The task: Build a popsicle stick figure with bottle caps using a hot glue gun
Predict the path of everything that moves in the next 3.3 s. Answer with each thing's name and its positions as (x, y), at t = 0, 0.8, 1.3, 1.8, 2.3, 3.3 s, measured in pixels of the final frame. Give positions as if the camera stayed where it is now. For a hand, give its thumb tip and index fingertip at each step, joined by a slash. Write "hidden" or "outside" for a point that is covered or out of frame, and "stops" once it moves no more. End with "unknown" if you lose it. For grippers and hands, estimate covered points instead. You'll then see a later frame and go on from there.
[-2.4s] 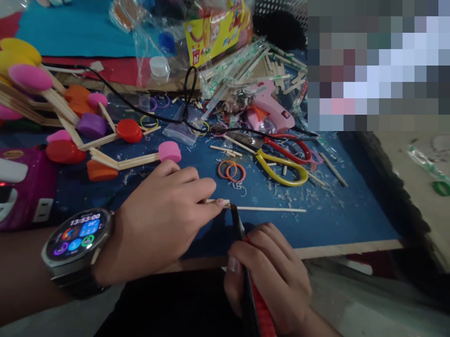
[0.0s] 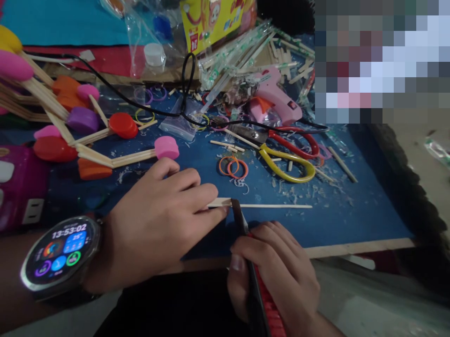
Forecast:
left hand: (217, 219)/(215, 215) (227, 237)/(216, 217) (235, 247)/(215, 215) (236, 252)/(215, 214) (223, 227)/(215, 215) (235, 251)/(218, 214)

